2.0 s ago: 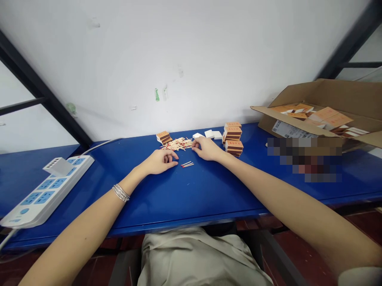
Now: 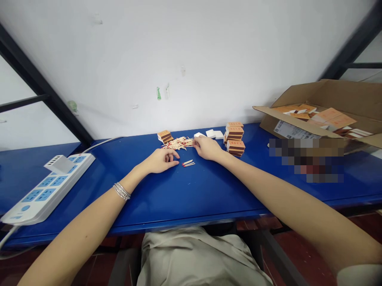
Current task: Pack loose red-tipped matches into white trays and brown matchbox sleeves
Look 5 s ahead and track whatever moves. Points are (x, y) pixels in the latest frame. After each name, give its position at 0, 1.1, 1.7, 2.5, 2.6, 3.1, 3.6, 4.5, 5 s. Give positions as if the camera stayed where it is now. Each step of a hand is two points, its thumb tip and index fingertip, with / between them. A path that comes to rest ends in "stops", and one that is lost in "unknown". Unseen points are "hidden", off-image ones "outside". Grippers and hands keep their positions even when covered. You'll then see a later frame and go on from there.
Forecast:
red-tipped match: hidden (195, 144) (188, 156) hidden hidden hidden hidden hidden hidden
red-tipped match: hidden hidden hidden hidden hidden (187, 147) (188, 150) (187, 158) hidden
left hand: (179, 164)/(179, 160) (178, 163)/(179, 160) (179, 164)/(179, 160) (179, 164)/(179, 160) (179, 164)/(179, 160) (179, 164)/(179, 161) (178, 164)/(179, 160) (172, 159)/(173, 160) (174, 157)/(174, 158)
right hand: (197, 145)/(195, 147) (201, 145)/(199, 144) (194, 152)/(192, 155) (185, 152)/(187, 150) (185, 151)/(187, 149) (193, 148)/(192, 149) (194, 150)/(195, 151) (192, 155)/(192, 157) (191, 157)/(191, 157)

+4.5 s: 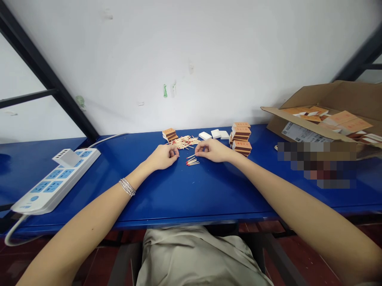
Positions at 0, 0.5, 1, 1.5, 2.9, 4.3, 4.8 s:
left hand: (177, 157)/(177, 158) (178, 155)/(178, 157) (186, 155)/(187, 156) (180, 153)/(181, 149) (180, 154)/(183, 151) (177, 154)/(184, 153) (177, 154)/(185, 151)
right hand: (196, 154)/(196, 156) (196, 155)/(195, 156) (189, 156)/(189, 157) (196, 152)/(196, 152) (197, 154)/(197, 155) (197, 147)/(197, 148) (193, 153)/(194, 154)

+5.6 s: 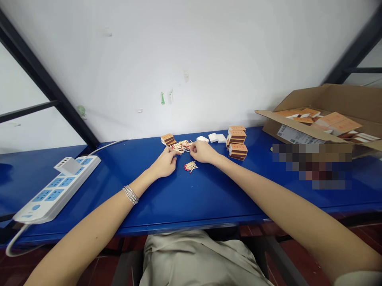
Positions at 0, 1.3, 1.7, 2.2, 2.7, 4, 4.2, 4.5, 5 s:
left hand: (175, 158)/(182, 155) (176, 157)/(176, 158) (180, 159)/(181, 158) (178, 158)/(180, 160) (183, 155)/(183, 157) (183, 160)/(182, 161) stops
right hand: (194, 152)/(192, 155) (191, 152)/(188, 151) (188, 157)/(187, 159) (190, 161)/(190, 162) (186, 155)/(185, 155) (193, 158)/(191, 159) stops

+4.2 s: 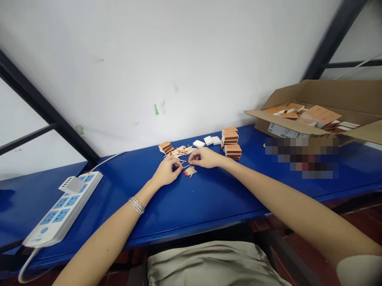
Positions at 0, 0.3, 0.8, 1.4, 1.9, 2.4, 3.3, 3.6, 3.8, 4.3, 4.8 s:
left hand: (182, 167)/(182, 168) (182, 167)/(182, 168) (182, 165)/(182, 166) (179, 165)/(178, 166) (182, 165)/(181, 167) (180, 164)/(182, 161) (181, 164)/(182, 165) (182, 162)/(184, 162) (174, 161)/(179, 159) (173, 163)/(174, 163) (174, 164)/(175, 164)

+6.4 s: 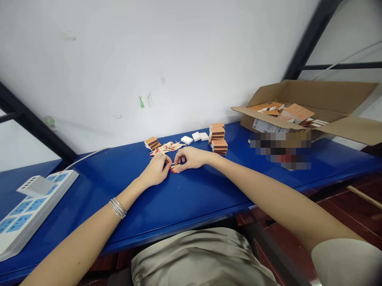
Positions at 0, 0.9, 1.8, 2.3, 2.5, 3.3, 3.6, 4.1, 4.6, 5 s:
red-tipped match: hidden hidden hidden hidden (179, 165) (185, 176) stops
red-tipped match: hidden hidden hidden hidden hidden hidden hidden hidden (181, 158) (181, 169)
left hand: (171, 163)/(171, 165) (178, 170)/(175, 167) (173, 168)/(171, 168) stops
right hand: (177, 173)/(176, 167) (178, 168)/(178, 168) (183, 172)/(183, 170) (182, 166)/(181, 167) (186, 165)/(186, 166) (180, 163)/(181, 163) (185, 168)/(186, 166) (181, 163)/(179, 163) (188, 157)/(187, 158) (182, 164)/(181, 163)

